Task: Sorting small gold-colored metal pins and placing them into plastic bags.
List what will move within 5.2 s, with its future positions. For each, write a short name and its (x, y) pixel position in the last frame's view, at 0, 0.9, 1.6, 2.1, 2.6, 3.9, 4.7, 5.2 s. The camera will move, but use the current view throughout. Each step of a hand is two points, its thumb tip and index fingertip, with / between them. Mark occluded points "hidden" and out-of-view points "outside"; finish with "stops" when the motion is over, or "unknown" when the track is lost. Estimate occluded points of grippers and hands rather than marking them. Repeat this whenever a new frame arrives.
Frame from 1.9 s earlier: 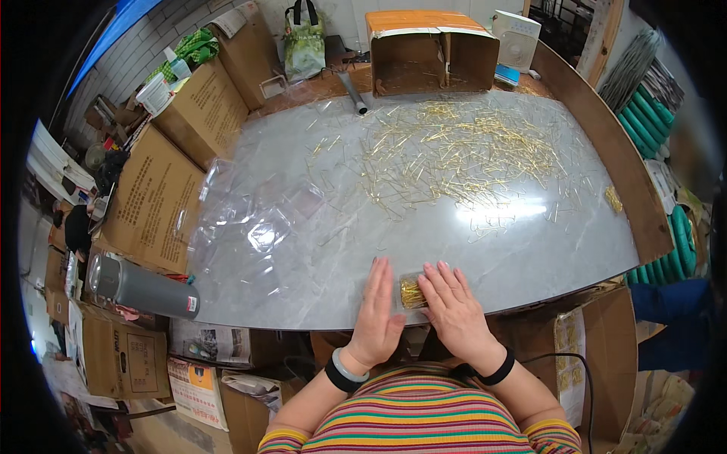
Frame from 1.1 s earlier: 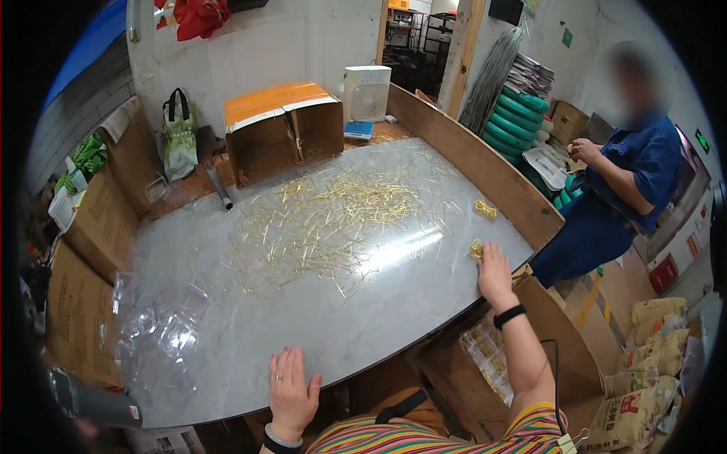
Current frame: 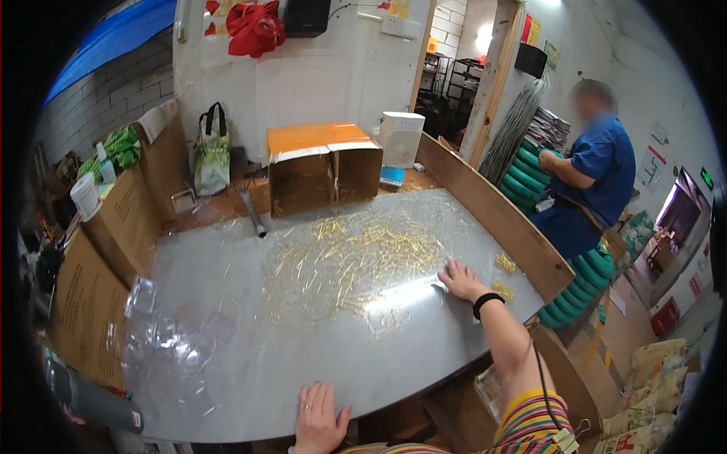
bunch of gold pins: hidden (364, 362) (359, 372) (352, 380) stops
left hand: (346, 408)/(330, 385) (347, 405)/(333, 380) (359, 401)/(338, 363) (360, 399)/(340, 364) (333, 418)/(321, 399) unknown
right hand: (440, 276)/(454, 264) (356, 380)/(348, 359) (374, 393)/(362, 384) (355, 394)/(352, 358) (372, 380)/(360, 357) (374, 371)/(370, 351) (372, 376)/(371, 360) (363, 385)/(362, 367)

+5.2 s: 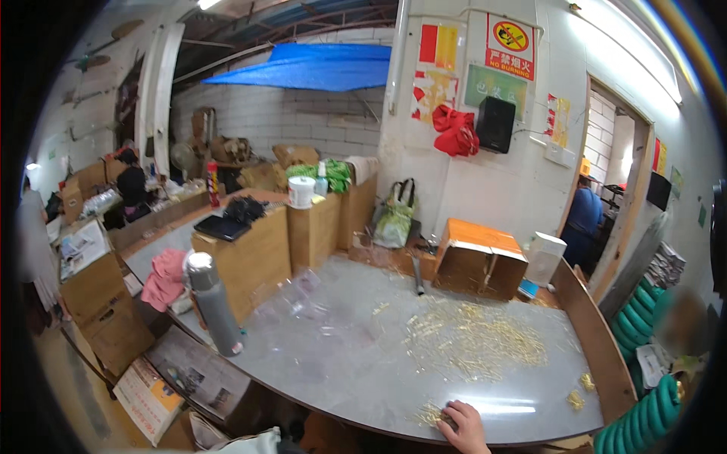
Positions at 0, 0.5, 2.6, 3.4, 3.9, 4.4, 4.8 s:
pale green cloth: (250, 444) outside hidden (301, 440) outside outside (141, 354)
left hand: (388, 394)/(439, 308) (278, 448)/(296, 369) outside outside unknown

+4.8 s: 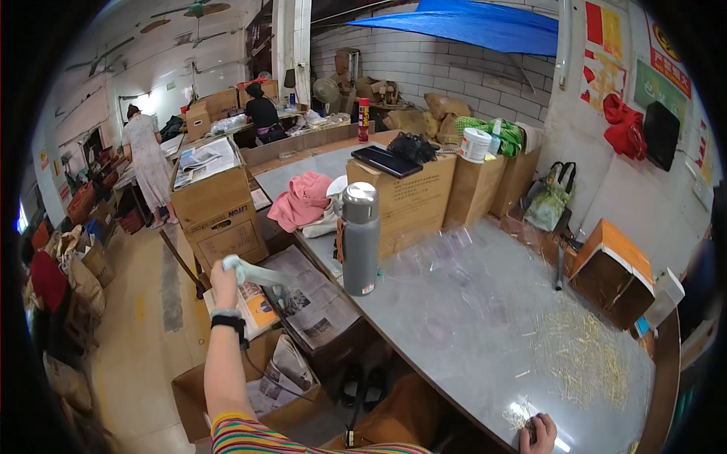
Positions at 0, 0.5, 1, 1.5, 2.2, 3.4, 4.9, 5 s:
bunch of gold pins: (520, 418) (520, 418) (520, 418) (515, 419) (518, 428) (510, 417) (506, 425) (506, 424)
pale green cloth: (252, 272) (333, 194) hidden hidden hidden hidden hidden hidden
left hand: (234, 267)/(232, 258) (328, 214)/(326, 197) (298, 237)/(295, 231) (488, 431)/(519, 404) (500, 430)/(525, 413) (495, 429)/(525, 398) (492, 427)/(513, 409) (492, 427)/(513, 409)
right hand: (525, 430)/(534, 419) (528, 433)/(537, 422) (525, 430)/(537, 417) (509, 434)/(524, 418) (530, 443)/(544, 427) (498, 433)/(528, 405) (497, 438)/(523, 411) (497, 439)/(523, 412)

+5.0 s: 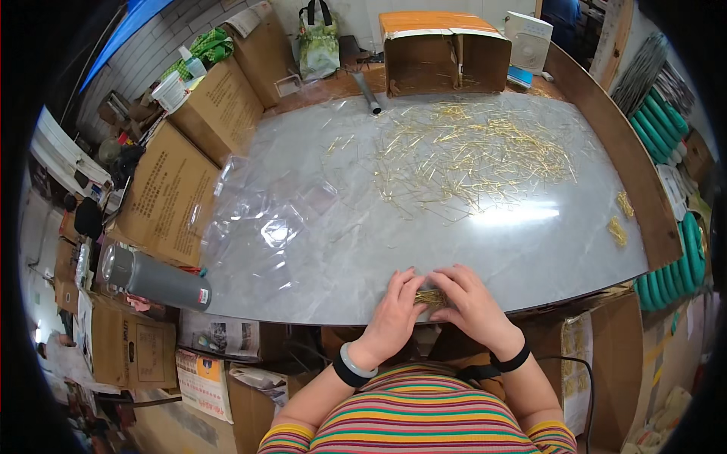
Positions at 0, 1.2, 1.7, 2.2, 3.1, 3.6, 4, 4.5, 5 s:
bunch of gold pins: (429, 297) (424, 283) (424, 283) (424, 283) (424, 283) (417, 288) (397, 352) (401, 303) (419, 301)
clear plastic packet: (273, 274) (320, 296) (365, 324) (379, 335) (386, 322) (398, 350) (401, 352) (400, 307) (417, 302)
left hand: (421, 307)/(422, 276) (307, 298)/(313, 306) (369, 330)/(356, 325) (378, 343)/(364, 331) (357, 330)/(361, 306) (384, 352)/(394, 333) (391, 361)/(405, 331) (396, 313)/(378, 274) (416, 325)/(412, 292)
right hand: (437, 316)/(433, 274) (427, 294)/(423, 279) (392, 334)/(385, 327) (393, 343)/(391, 337) (401, 352)/(390, 343) (436, 299)/(427, 279) (421, 360)/(404, 346) (421, 302)/(416, 286) (431, 308)/(430, 288)

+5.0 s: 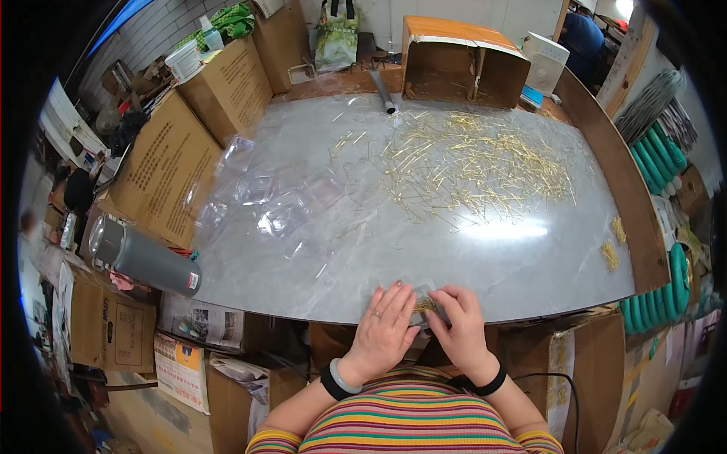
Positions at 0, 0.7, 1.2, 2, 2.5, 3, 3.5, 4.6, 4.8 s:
bunch of gold pins: (421, 305) (400, 296) (372, 264) (358, 266) stops
clear plastic packet: (420, 306) (397, 294) (370, 265) (358, 267) stops
bunch of gold pins: hidden hidden hidden (451, 262) (456, 272) (458, 282) (439, 278) (443, 288) (446, 290)
left hand: (414, 329)/(414, 296) (402, 321)/(396, 286) (376, 296)/(369, 263) (427, 317)/(439, 299) (415, 311)/(420, 286) (420, 308)/(420, 281) (426, 308)/(419, 267) (442, 309)/(442, 274) (443, 308)/(442, 274)
right hand: (431, 313)/(433, 293) (409, 221)/(412, 187) (442, 294)/(442, 252) (450, 295)/(453, 258) (456, 298)/(455, 266) (465, 306)/(471, 268) (443, 308)/(442, 279) (449, 246)/(446, 236) (459, 233)/(454, 220)

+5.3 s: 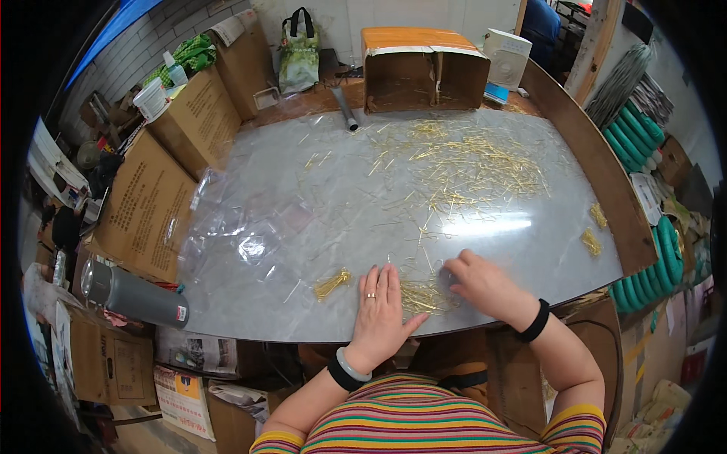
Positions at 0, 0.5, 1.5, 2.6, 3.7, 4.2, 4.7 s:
bunch of gold pins: (418, 296) (423, 298) (419, 299) (423, 302) (405, 304) (406, 309) (419, 303)
left hand: (421, 313)/(393, 267) (422, 312)/(405, 276) (421, 317)/(403, 271) (413, 317)/(415, 280) (386, 325)/(383, 296) (393, 331)/(398, 297) (408, 318)/(410, 285)
right hand: (457, 286)/(454, 269) (427, 244)/(423, 238) (435, 308)/(425, 289) (435, 319)/(437, 287) (414, 326)/(414, 283) (411, 328)/(407, 291) (433, 321)/(427, 281)

